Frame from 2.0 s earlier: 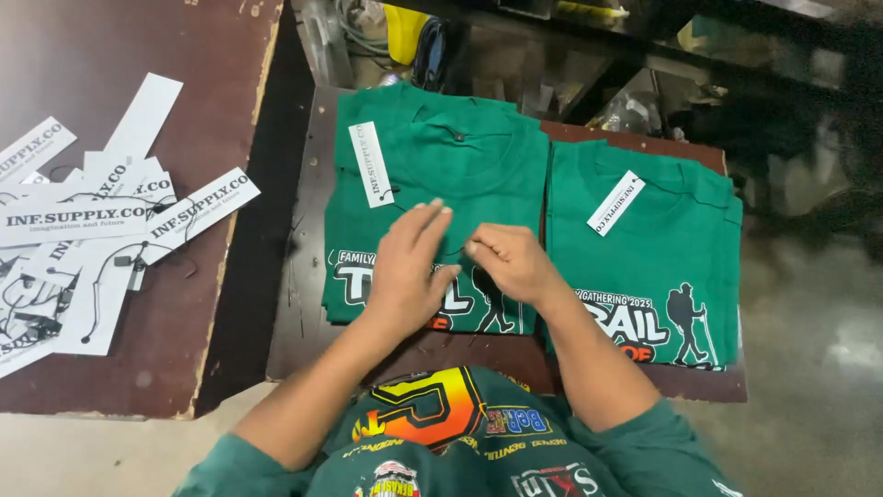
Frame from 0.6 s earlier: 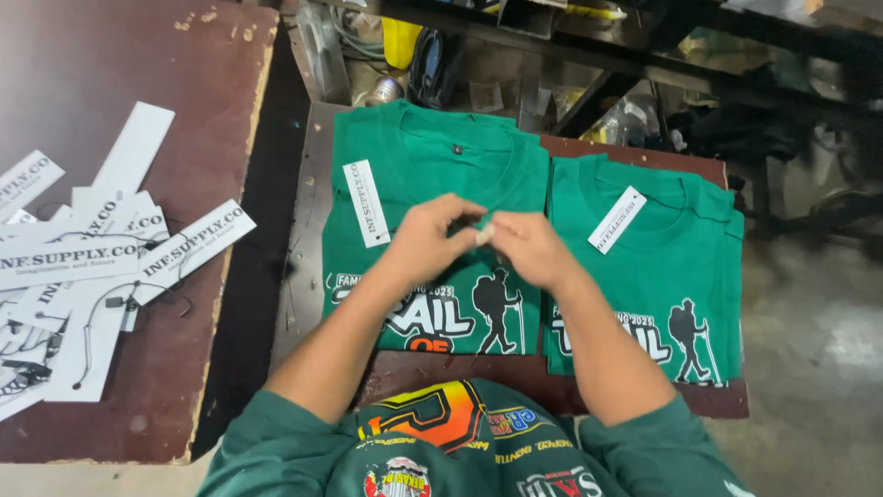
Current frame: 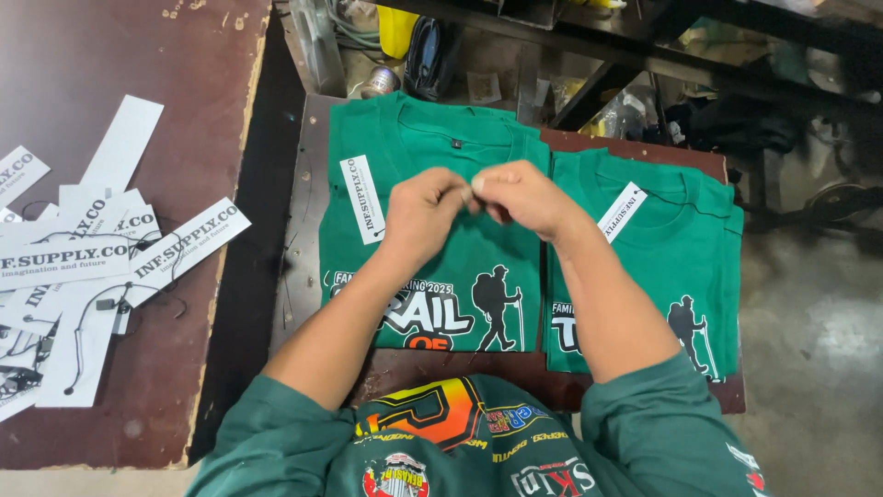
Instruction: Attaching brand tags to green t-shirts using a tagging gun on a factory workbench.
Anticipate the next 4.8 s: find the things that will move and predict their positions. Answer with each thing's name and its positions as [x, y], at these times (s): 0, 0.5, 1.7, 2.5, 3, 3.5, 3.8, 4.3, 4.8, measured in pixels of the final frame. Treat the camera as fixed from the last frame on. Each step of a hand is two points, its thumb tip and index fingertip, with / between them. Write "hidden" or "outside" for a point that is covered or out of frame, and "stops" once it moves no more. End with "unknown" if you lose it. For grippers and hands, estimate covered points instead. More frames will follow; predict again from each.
left hand: [466, 191]/[471, 194] [438, 135]/[437, 136] stops
right hand: [473, 186]/[472, 209] [472, 151]/[465, 141] [466, 135]/[471, 139] [463, 142]/[471, 142] [461, 140]/[473, 144] [463, 149]/[470, 149] [468, 143]/[472, 149] stops

